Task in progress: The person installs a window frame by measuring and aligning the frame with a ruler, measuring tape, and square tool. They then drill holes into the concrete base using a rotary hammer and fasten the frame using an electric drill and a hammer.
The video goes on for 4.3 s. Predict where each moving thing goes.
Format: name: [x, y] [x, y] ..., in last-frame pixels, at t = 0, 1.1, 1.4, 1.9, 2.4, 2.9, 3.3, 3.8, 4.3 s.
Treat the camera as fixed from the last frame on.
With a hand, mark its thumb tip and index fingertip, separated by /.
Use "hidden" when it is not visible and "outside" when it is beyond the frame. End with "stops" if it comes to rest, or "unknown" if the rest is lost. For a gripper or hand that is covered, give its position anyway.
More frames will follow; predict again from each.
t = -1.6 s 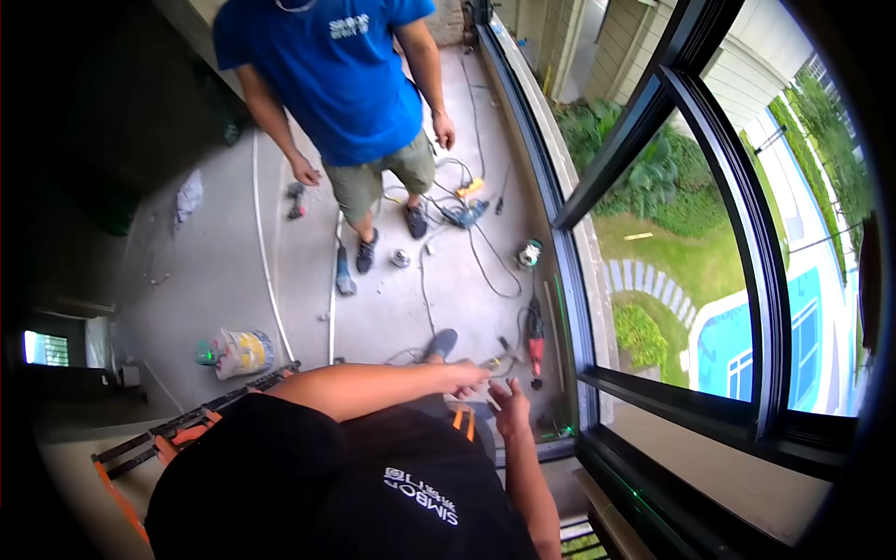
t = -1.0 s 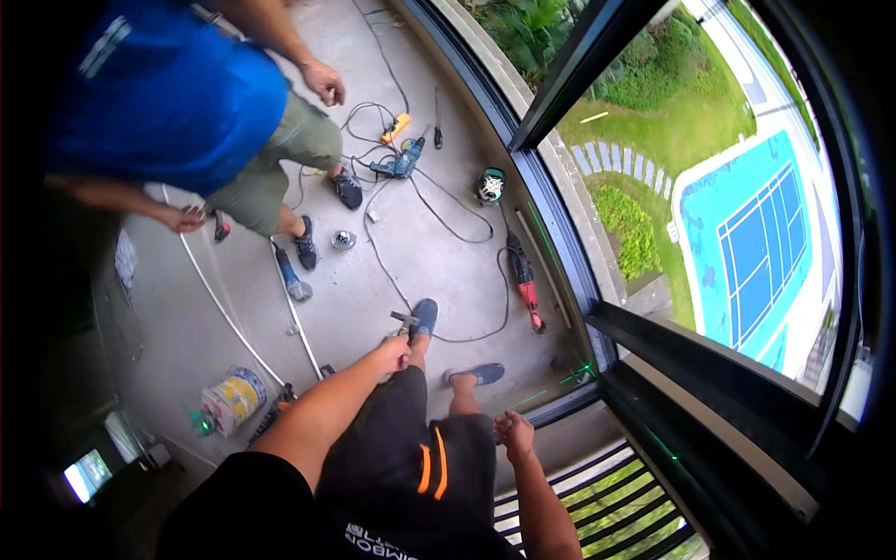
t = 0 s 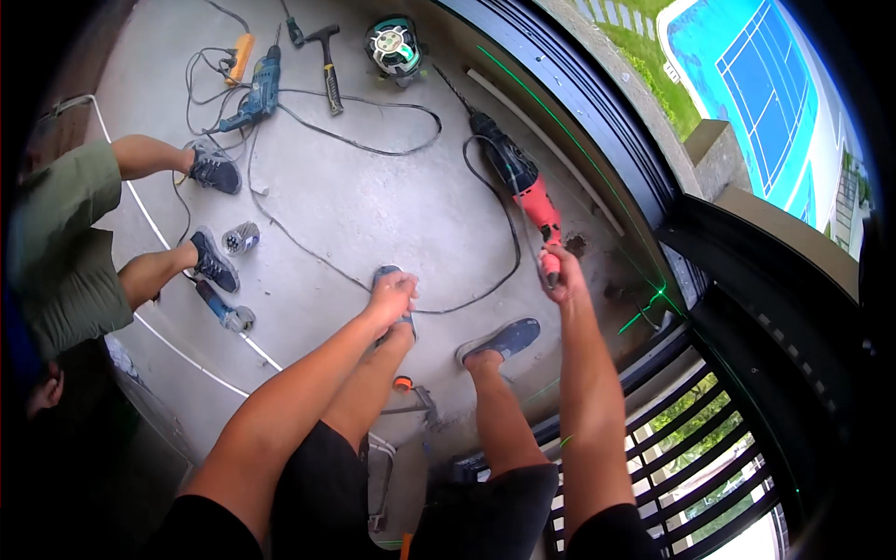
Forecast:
red and black rotary hammer: [521, 182] outside outside hidden outside hidden outside outside outside
left hand: [415, 278]/[419, 282] outside outside unknown

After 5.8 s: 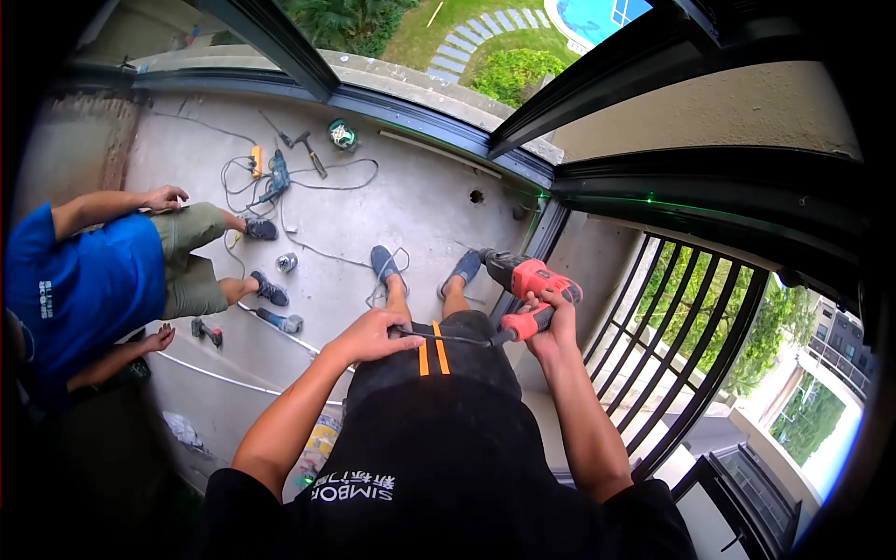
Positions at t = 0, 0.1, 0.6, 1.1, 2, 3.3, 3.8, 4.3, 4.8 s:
red and black rotary hammer: [526, 280] [524, 277] [527, 260] [515, 242] [519, 219] [475, 214] [446, 171] stops
left hand: [416, 335]/[404, 341] [422, 315]/[419, 336] [479, 238]/[504, 242] [457, 227]/[493, 233] [498, 238]/[520, 270] [456, 243]/[458, 255] [444, 195]/[440, 202] [478, 186]/[477, 193] [408, 214]/[408, 204]
right hand: [541, 292]/[534, 290] [546, 298]/[539, 295] [596, 333]/[567, 311] [579, 292]/[550, 291] [544, 220]/[531, 220] [495, 219]/[484, 208] [459, 170]/[451, 168] [505, 201]/[492, 203] [510, 246]/[500, 249]

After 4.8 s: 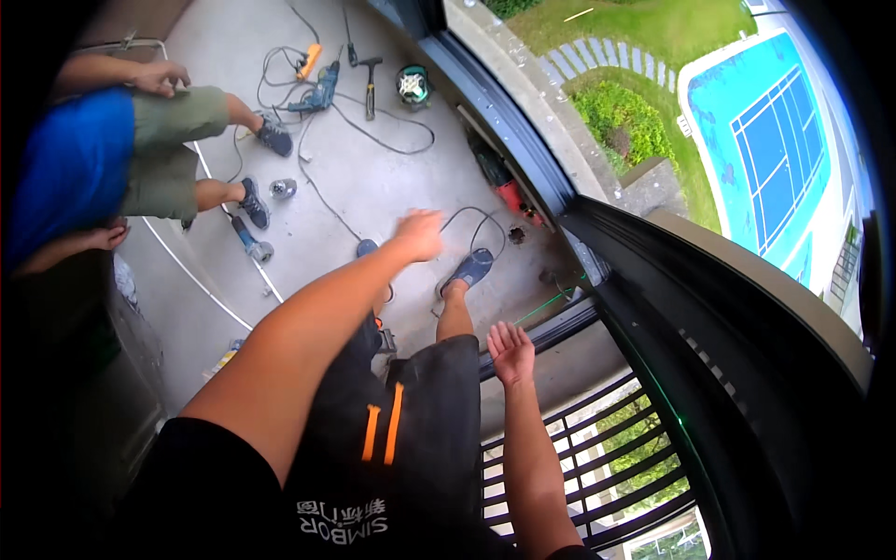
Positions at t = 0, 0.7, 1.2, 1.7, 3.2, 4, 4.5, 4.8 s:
red and black rotary hammer: [501, 179] [501, 179] [501, 179] [502, 178] [309, 365] [301, 273] [325, 318] [325, 318]
left hand: [434, 232]/[441, 217] [318, 236]/[316, 223] [339, 346]/[318, 335] [521, 195]/[521, 188] [286, 276]/[300, 265] [504, 324]/[511, 364] stops
right hand: [520, 326]/[508, 320] [384, 377]/[384, 377] [300, 365]/[318, 364] [291, 357]/[282, 346] [284, 349]/[290, 347] [281, 247]/[281, 239] [316, 394]/[309, 402] [354, 497]/[343, 508]

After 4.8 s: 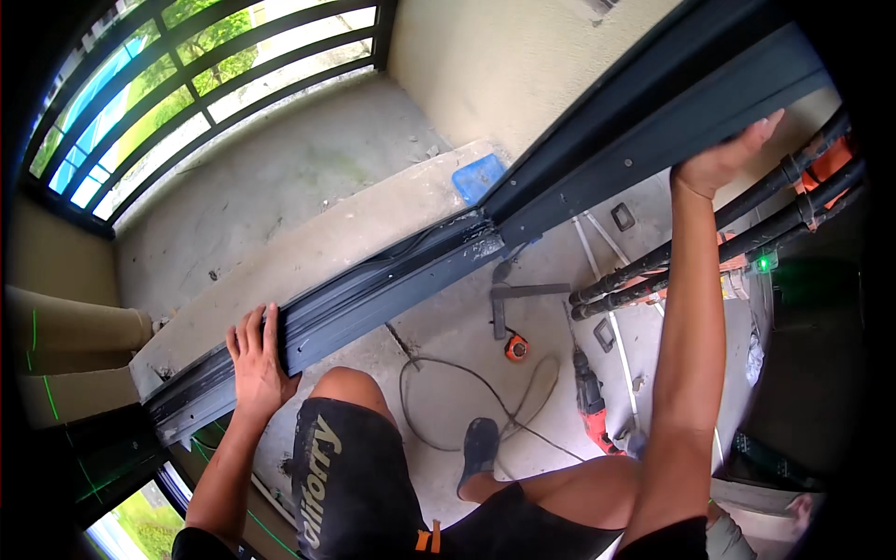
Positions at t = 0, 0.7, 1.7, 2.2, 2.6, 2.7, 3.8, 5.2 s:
air wedge pump bulb with blue hose: [501, 270] [501, 270] [501, 270] [541, 300] [546, 347] [544, 347] [547, 330] [556, 329]
left hand: [293, 374]/[271, 304] [282, 366]/[265, 298] [280, 363]/[261, 295] [277, 360]/[260, 297] [281, 359]/[263, 296] [282, 359]/[263, 296] [289, 358]/[264, 293] [301, 355]/[261, 292]
right hand: [767, 118]/[776, 98] [732, 83]/[778, 89] [545, 241]/[550, 233] [535, 288]/[535, 283] [521, 335]/[530, 345] [518, 342]/[531, 346] [528, 322]/[531, 324] [534, 318]/[538, 319]

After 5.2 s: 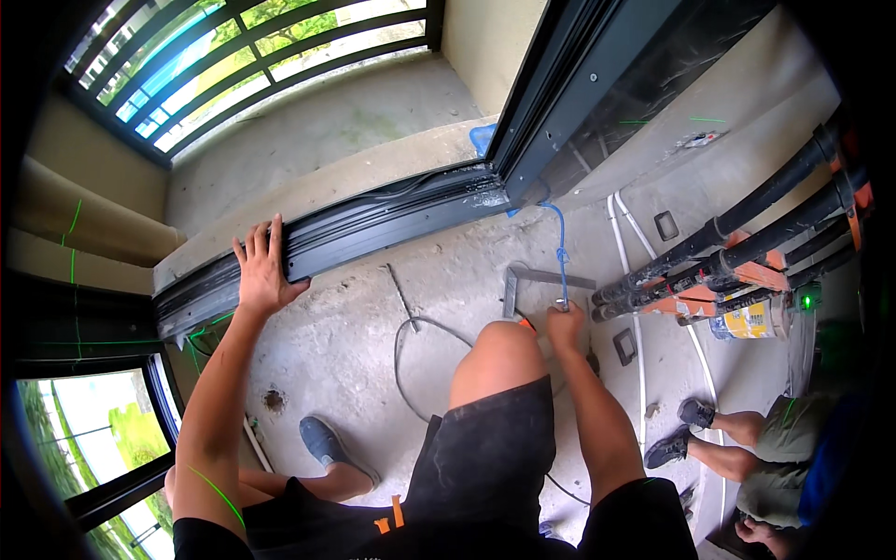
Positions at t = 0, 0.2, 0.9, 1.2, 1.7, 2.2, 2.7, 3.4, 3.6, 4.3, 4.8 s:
orange tape measure: [526, 323] [526, 323] [526, 323] [526, 323] [526, 323] [526, 323] [519, 331] [559, 315] [566, 327] [722, 199] [703, 1]
air wedge pump bulb with blue hose: [563, 314] [560, 310] [561, 310] [568, 306] [565, 298] [564, 296] [561, 238] stops
left hand: [302, 283]/[276, 214] [302, 282]/[277, 214] [312, 282]/[284, 229] [415, 399]/[408, 366] [290, 384]/[269, 385] [318, 359]/[301, 333] [363, 285]/[355, 245] [534, 279]/[540, 288] [546, 320]/[549, 290] [468, 248]/[470, 252] [522, 217]/[527, 224]
right hand: [552, 308]/[555, 310] [548, 306]/[552, 308] [549, 305]/[555, 310] [554, 307]/[558, 304] [553, 297]/[557, 301] [552, 293]/[556, 294] [512, 353]/[512, 328] [538, 321]/[555, 276] [542, 332]/[575, 265] [718, 211]/[719, 190] [722, 6]/outside

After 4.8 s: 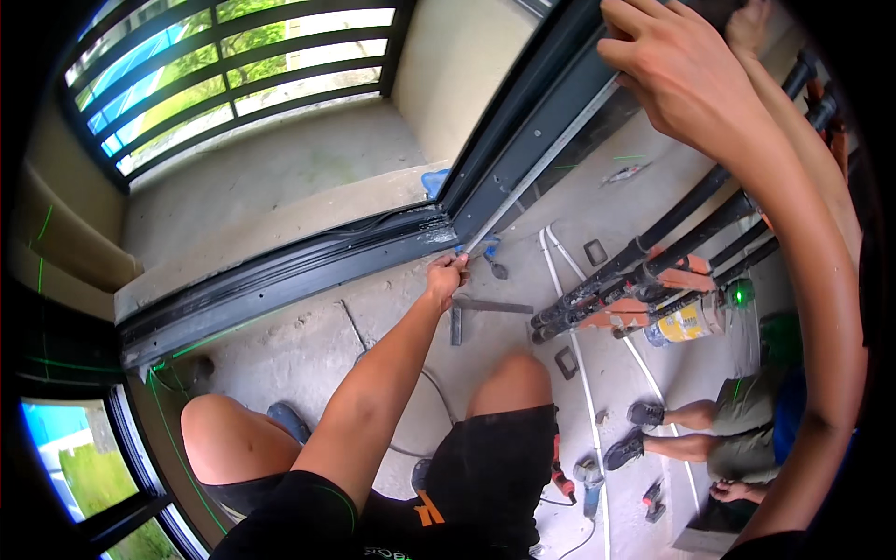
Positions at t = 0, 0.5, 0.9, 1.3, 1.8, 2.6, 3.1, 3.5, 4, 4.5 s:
orange tape measure: [630, 67] [665, 83] [696, 97] [689, 109] [664, 100] [643, 103] [638, 112] [629, 117] [666, 90] [672, 86]
air wedge pump bulb with blue hose: [498, 270] [498, 270] [498, 270] [498, 270] [498, 270] [498, 270] [498, 270] [499, 270] [469, 351] [457, 338]
left hand: [464, 253]/[469, 259] [474, 249]/[481, 253] [473, 268]/[474, 267] [485, 287]/[479, 273] [482, 294]/[491, 271] [511, 225]/[543, 182] [478, 313]/[469, 293] [502, 256]/[488, 258] [482, 346]/[479, 355] [475, 338]/[466, 346]
right hand: [639, 83]/[647, 76] [667, 95]/[678, 95] [691, 100]/[699, 99] [678, 113]/[680, 108] [666, 79]/[663, 77] [656, 61]/[657, 63] [664, 73]/[663, 64] stops

